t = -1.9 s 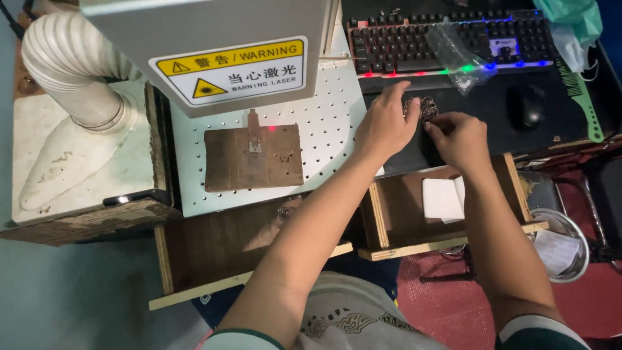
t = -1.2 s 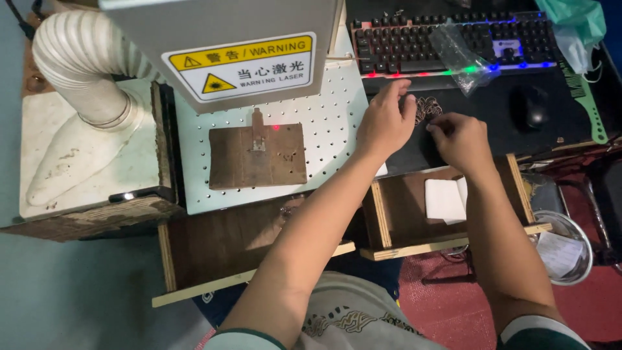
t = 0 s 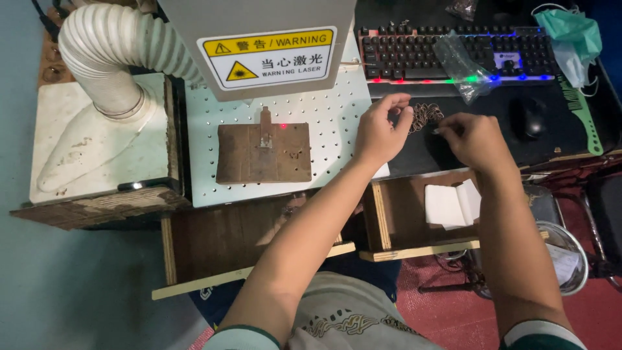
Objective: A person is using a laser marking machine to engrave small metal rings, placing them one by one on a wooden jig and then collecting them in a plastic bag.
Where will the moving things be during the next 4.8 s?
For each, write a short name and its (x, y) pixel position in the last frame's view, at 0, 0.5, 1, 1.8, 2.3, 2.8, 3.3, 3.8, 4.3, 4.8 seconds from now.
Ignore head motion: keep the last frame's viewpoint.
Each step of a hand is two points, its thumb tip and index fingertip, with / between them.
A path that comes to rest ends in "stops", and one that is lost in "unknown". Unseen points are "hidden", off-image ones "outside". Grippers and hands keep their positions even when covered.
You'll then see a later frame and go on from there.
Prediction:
small white tie: (436, 131) (430, 137) (390, 140) hidden hidden hidden hidden hidden hidden hidden
left hand: (408, 109)/(409, 99) (430, 138)/(430, 134) (362, 148)/(367, 142) (243, 157)/(241, 155) (255, 158)/(254, 162) (254, 171)/(256, 175) (256, 171)/(257, 178) stops
right hand: (446, 131)/(441, 128) (435, 137)/(434, 135) (391, 136)/(390, 133) (360, 84)/(350, 79) (377, 50)/(373, 47) (533, 94)/(562, 88) (517, 113)/(529, 96) (521, 115)/(534, 102) (514, 117)/(526, 100) (513, 118)/(524, 101)

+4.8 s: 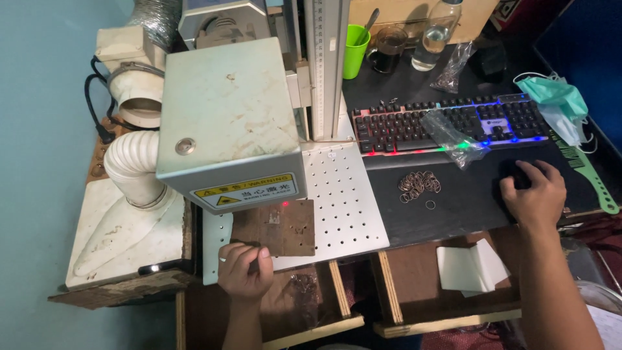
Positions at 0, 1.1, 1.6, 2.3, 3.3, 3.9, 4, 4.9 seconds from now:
left hand: (261, 248)/(260, 255) (259, 246)/(260, 257) (261, 246)/(261, 253) (270, 237)/(266, 233) (277, 234)/(270, 230) (275, 234)/(269, 231) (276, 232)/(270, 230) (267, 237)/(266, 239)
right hand: (512, 178)/(521, 162) (530, 139)/(522, 124) (517, 142)/(526, 119) (516, 177)/(526, 162) (517, 176)/(526, 162) (515, 177)/(536, 159) (512, 171)/(549, 155) (387, 118)/(384, 99)

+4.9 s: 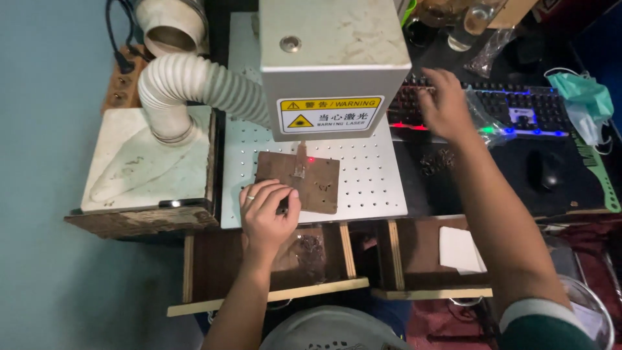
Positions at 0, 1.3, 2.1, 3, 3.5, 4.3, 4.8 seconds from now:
wooden jig block: (297, 182) (302, 172) (301, 166) (304, 160) (304, 160) (305, 161) (309, 163)
small bunch of metal rings: hidden (447, 159) (355, 197) (310, 195) (309, 195) (313, 199) (313, 199)
small metal ring: hidden hidden hidden hidden hidden (332, 181) (308, 160)
left hand: (294, 191)/(293, 193) (311, 197)/(297, 179) (303, 188)/(289, 171) (312, 212)/(304, 208) (311, 209)/(304, 208) (289, 194)/(291, 185) (286, 189)/(293, 182)
right hand: (423, 90)/(422, 70) (453, 169)/(452, 157) (354, 202)/(350, 194) (312, 203)/(315, 194) (315, 199)/(316, 193) (332, 184)/(332, 174) (323, 166)/(311, 162)

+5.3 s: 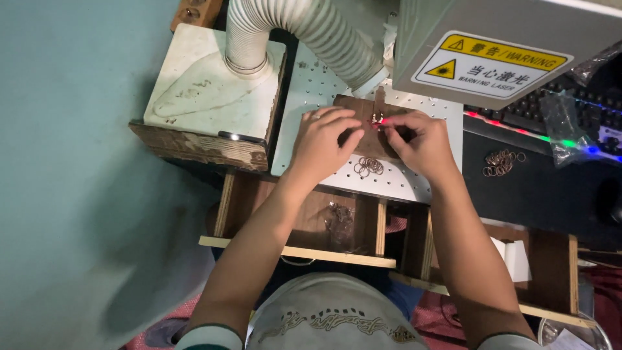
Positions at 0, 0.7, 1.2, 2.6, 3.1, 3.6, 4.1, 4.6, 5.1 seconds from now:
small metal ring: (377, 124) (378, 125) (377, 125) (377, 125) (377, 125) (382, 120) (421, 206) (442, 265) (408, 115)
left hand: (362, 131)/(360, 125) (369, 127)/(371, 124) (347, 145)/(335, 114) (344, 157)/(332, 119) (346, 156)/(330, 116) (346, 147)/(337, 121) (413, 211)/(418, 204) (432, 265)/(437, 247) (368, 150)/(369, 148)
right hand: (389, 129)/(385, 123) (388, 127)/(385, 123) (404, 154)/(418, 126) (399, 166)/(411, 130) (421, 151)/(428, 124) (383, 128)/(385, 125) (418, 222)/(435, 193) (442, 265)/(498, 257) (411, 112)/(413, 112)

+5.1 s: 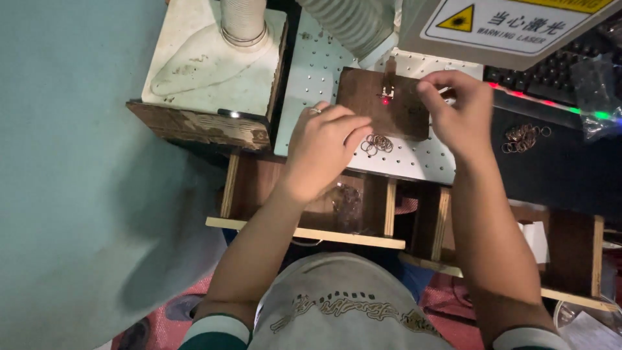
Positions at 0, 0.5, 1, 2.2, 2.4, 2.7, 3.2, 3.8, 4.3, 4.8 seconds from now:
small metal ring: (416, 87) (400, 86) stops
small metal ring: (371, 151) (370, 150) (379, 123) (383, 100) stops
left hand: (371, 127)/(372, 124) (364, 153)/(366, 152) (368, 129)/(372, 122) (377, 102)/(380, 96) (378, 101)/(379, 96) (357, 126)/(341, 81) (350, 134)/(337, 89) (349, 134)/(337, 90) (349, 125)/(332, 80) (369, 160)/(365, 161)
right hand: (420, 84)/(422, 84) (420, 81)/(420, 80) (381, 128)/(384, 124) (394, 100)/(391, 95) (391, 99)/(391, 95) (405, 143)/(426, 95) (404, 144)/(421, 101) (405, 143)/(420, 101) (431, 121)/(441, 89) (393, 95)/(393, 95)

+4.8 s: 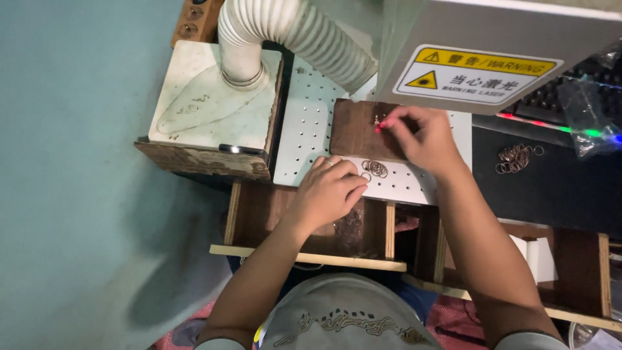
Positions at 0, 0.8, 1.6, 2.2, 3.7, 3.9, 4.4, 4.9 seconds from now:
small metal ring: (379, 126) (395, 117) stops
small metal ring: (365, 177) (355, 160) (379, 131) stops
left hand: (365, 186)/(362, 186) (349, 158)/(350, 155) (367, 136)/(367, 127) (369, 131)/(369, 127) (348, 159)/(333, 116) stops
right hand: (386, 123)/(386, 123) (364, 166)/(362, 161) (382, 133)/(388, 131) (388, 131)/(388, 127) (404, 169)/(413, 126) (404, 169)/(414, 126) (403, 170)/(413, 128) (408, 170)/(421, 124)

